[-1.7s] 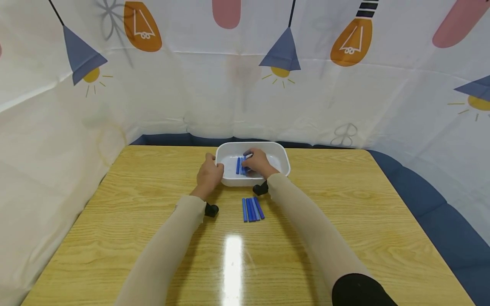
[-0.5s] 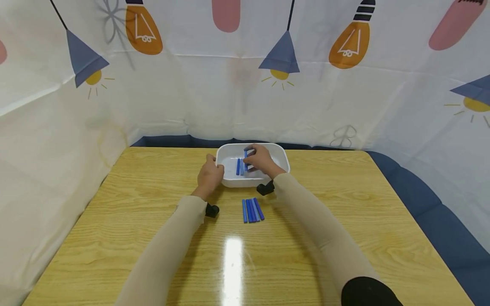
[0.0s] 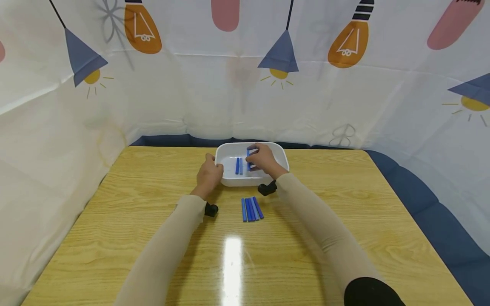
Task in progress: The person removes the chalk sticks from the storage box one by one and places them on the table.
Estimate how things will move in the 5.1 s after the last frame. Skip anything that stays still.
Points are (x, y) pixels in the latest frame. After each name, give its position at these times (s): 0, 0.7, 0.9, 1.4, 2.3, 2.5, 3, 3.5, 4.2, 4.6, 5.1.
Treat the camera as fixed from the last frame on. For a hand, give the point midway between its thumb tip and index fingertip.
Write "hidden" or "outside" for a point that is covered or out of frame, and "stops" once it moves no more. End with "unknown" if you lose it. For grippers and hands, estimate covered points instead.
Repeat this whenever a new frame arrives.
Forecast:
blue chalk stick: (249, 160) (255, 162) (257, 163) (260, 169) (265, 189) (265, 196) (265, 205) (263, 206) stops
right hand: (247, 154) (253, 156) (255, 159) (258, 164) (262, 185) (262, 192) (262, 202) (259, 203) (257, 203) (254, 191) (252, 174)

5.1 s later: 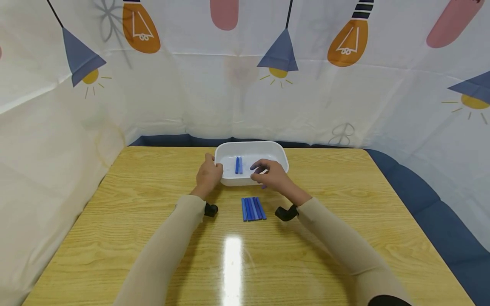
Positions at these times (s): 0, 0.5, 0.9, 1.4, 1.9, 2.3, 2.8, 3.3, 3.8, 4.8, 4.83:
right hand: (252, 174) (247, 162) (242, 157) (240, 154) (238, 153) (237, 153) (238, 159) stops

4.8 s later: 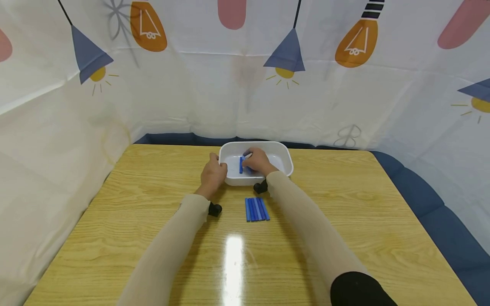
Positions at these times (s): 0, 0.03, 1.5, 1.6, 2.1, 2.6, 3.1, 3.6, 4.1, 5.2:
light blue chalk stick: (245, 164) (245, 164) (250, 160) (252, 160) (260, 164) (264, 168) (268, 182) (269, 199) (269, 203) (269, 207)
right hand: (243, 161) (243, 160) (249, 155) (250, 155) (258, 159) (262, 163) (265, 178) (264, 194) (265, 199) (265, 204)

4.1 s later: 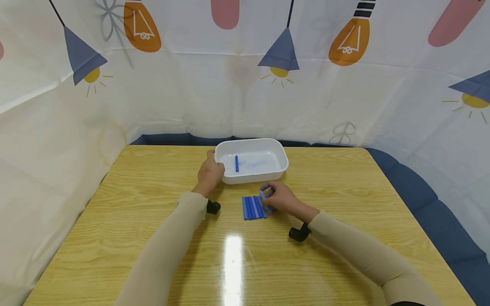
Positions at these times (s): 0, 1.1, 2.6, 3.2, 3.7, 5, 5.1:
right hand: (262, 198) (262, 202) (244, 159) (233, 153) (233, 154) (237, 161) (237, 161)

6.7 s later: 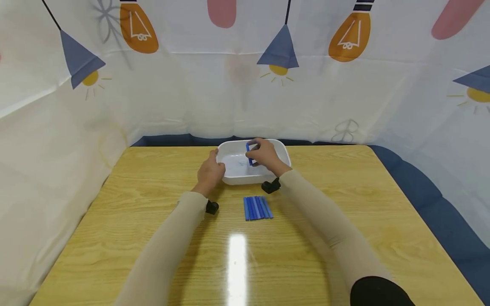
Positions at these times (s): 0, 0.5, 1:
dark blue chalk stick: (250, 155) (262, 165) (272, 183)
right hand: (247, 149) (260, 160) (268, 179)

